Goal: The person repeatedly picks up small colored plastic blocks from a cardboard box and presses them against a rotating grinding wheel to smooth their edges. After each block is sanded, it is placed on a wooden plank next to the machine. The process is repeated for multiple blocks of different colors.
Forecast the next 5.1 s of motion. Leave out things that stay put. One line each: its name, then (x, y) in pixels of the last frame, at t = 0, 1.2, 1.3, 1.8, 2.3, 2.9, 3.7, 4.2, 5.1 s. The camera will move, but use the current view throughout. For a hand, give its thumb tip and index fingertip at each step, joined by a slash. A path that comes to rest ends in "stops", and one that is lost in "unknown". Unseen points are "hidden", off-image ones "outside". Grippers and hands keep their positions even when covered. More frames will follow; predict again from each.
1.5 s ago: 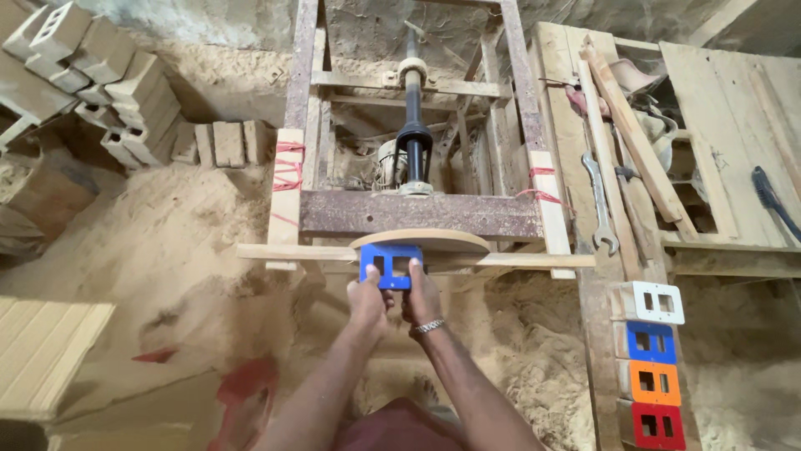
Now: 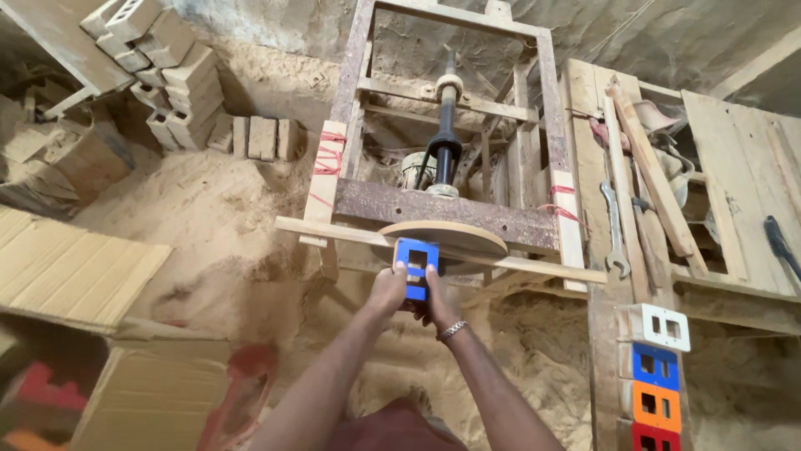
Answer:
blue-faced block with two cutouts: (416, 268) (460, 328) (445, 312) (412, 261) (469, 268) (470, 345) (437, 271) (487, 272) (446, 302)
left hand: (401, 262)/(411, 276) (449, 320)/(450, 324) (426, 308)/(429, 312) (404, 265)/(410, 269) (462, 271)/(472, 282) (454, 344)/(446, 333) (425, 267)/(430, 285) (477, 270)/(472, 287) (427, 299)/(436, 301)
right hand: (432, 267)/(416, 291) (480, 320)/(481, 330) (466, 308)/(462, 320) (438, 259)/(421, 282) (498, 267)/(483, 288) (483, 329)/(487, 334) (454, 262)/(441, 286) (506, 266)/(493, 290) (474, 303)/(459, 317)

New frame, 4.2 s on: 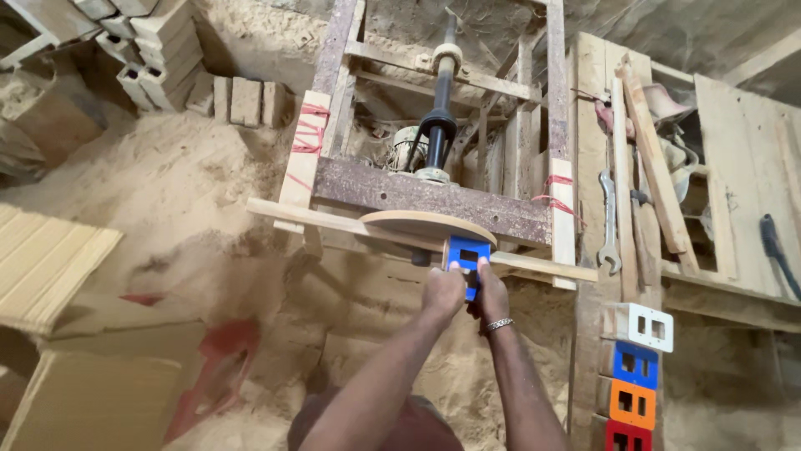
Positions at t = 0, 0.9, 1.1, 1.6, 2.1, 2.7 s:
blue-faced block with two cutouts: (466, 264) (421, 295) (413, 271) (393, 265) (400, 259) (391, 332)
left hand: (455, 263)/(450, 278) (401, 291)/(411, 293) (392, 266)/(404, 272) (378, 252)/(389, 273) (383, 252)/(399, 270) (380, 324)/(385, 303)
right hand: (485, 260)/(470, 283) (449, 298)/(434, 311) (442, 270)/(430, 291) (422, 267)/(405, 290) (427, 259)/(416, 280) (407, 328)/(413, 309)

